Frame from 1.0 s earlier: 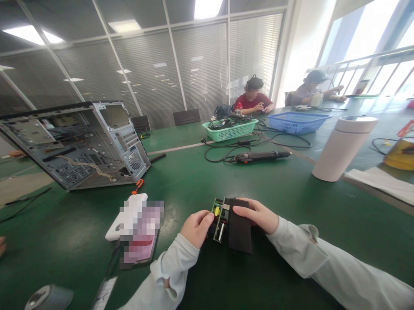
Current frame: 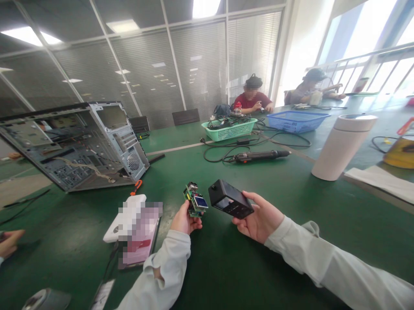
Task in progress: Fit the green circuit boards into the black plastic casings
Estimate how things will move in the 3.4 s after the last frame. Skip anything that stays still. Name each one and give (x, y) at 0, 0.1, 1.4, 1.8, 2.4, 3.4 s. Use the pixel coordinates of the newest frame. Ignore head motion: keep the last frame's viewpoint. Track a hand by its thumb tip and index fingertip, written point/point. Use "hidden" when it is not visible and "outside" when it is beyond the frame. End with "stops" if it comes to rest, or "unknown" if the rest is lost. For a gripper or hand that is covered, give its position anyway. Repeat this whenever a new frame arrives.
black plastic casing: (231, 200) (230, 201) (243, 202) hidden hidden hidden
green circuit board with display: (195, 200) (196, 200) (196, 201) (198, 201) (217, 217) (234, 218)
left hand: (189, 200)/(199, 206) (189, 200)/(199, 206) (189, 200)/(198, 206) (191, 201)/(199, 207) (208, 208)/(214, 221) (196, 200)/(200, 201)
right hand: (240, 195)/(232, 206) (239, 196)/(230, 207) (257, 212)/(259, 196) unknown

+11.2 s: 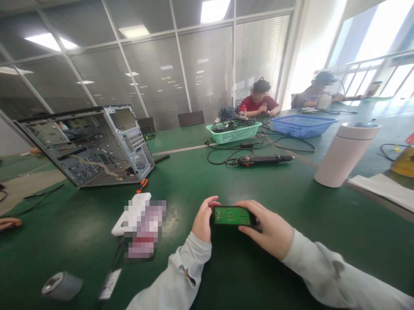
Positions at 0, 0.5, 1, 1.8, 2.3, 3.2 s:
black plastic casing: (235, 218) (232, 211) (235, 219) (238, 216) (239, 221) (248, 204)
green circuit board with display: (232, 215) (229, 204) (230, 217) (234, 215) (235, 218) (207, 198)
left hand: (209, 207)/(217, 199) (222, 222)/(216, 198) (219, 216)/(222, 223) (223, 220)/(221, 204) (223, 219)/(222, 211) (198, 198)/(207, 202)
right hand: (243, 224)/(236, 208) (235, 213)/(233, 202) (241, 207)/(230, 236) (242, 224)/(235, 205) (242, 228)/(235, 210) (250, 203)/(239, 218)

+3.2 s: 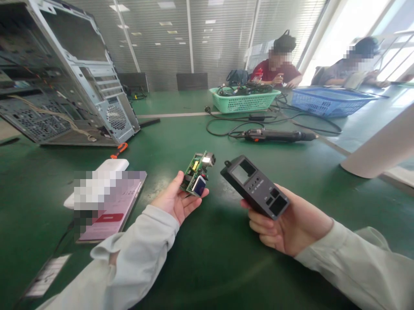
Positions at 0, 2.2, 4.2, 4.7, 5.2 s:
green circuit board with display: (198, 174) (220, 198) hidden hidden hidden
left hand: (185, 173)/(198, 179) (205, 187)/(214, 202) (203, 191)/(212, 191) stops
right hand: (257, 186)/(242, 207) (296, 205)/(276, 184) unknown

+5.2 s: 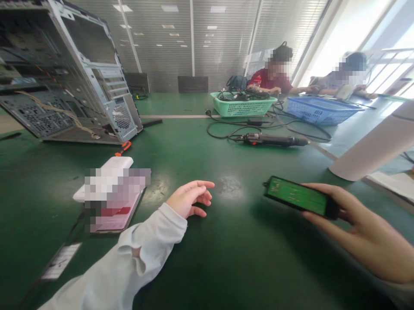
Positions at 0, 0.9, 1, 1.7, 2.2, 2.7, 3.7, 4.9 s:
black plastic casing: (301, 199) (237, 197) (238, 199) (236, 199) (238, 193) (238, 196) (245, 249) (248, 198)
green circuit board with display: (297, 195) hidden hidden (232, 188) (234, 192) (235, 195) (221, 211) (195, 176)
left hand: (205, 189)/(213, 187) (221, 201)/(219, 182) (222, 199)/(220, 189) (222, 199)/(217, 190) (222, 203)/(216, 193) (219, 198)/(217, 188) (221, 197)/(216, 213) (188, 175)/(203, 182)
right hand: (311, 211)/(306, 187) (242, 181)/(241, 203) (245, 183)/(243, 206) (249, 190)/(243, 178) (240, 203)/(242, 180) (239, 206)/(238, 188) (237, 221)/(228, 214) (252, 209)/(255, 188)

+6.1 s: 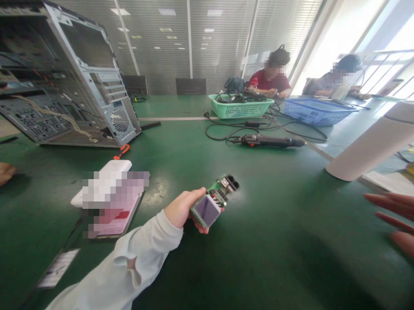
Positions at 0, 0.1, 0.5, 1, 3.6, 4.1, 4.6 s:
green circuit board with display: (215, 201) (228, 224) (230, 233) (227, 221) hidden hidden hidden
left hand: (210, 186)/(221, 215) (223, 199)/(219, 233) (222, 199)/(218, 239) (213, 186)/(213, 206) (202, 184)/(208, 186) (187, 178)/(193, 179) (210, 190)/(219, 188)

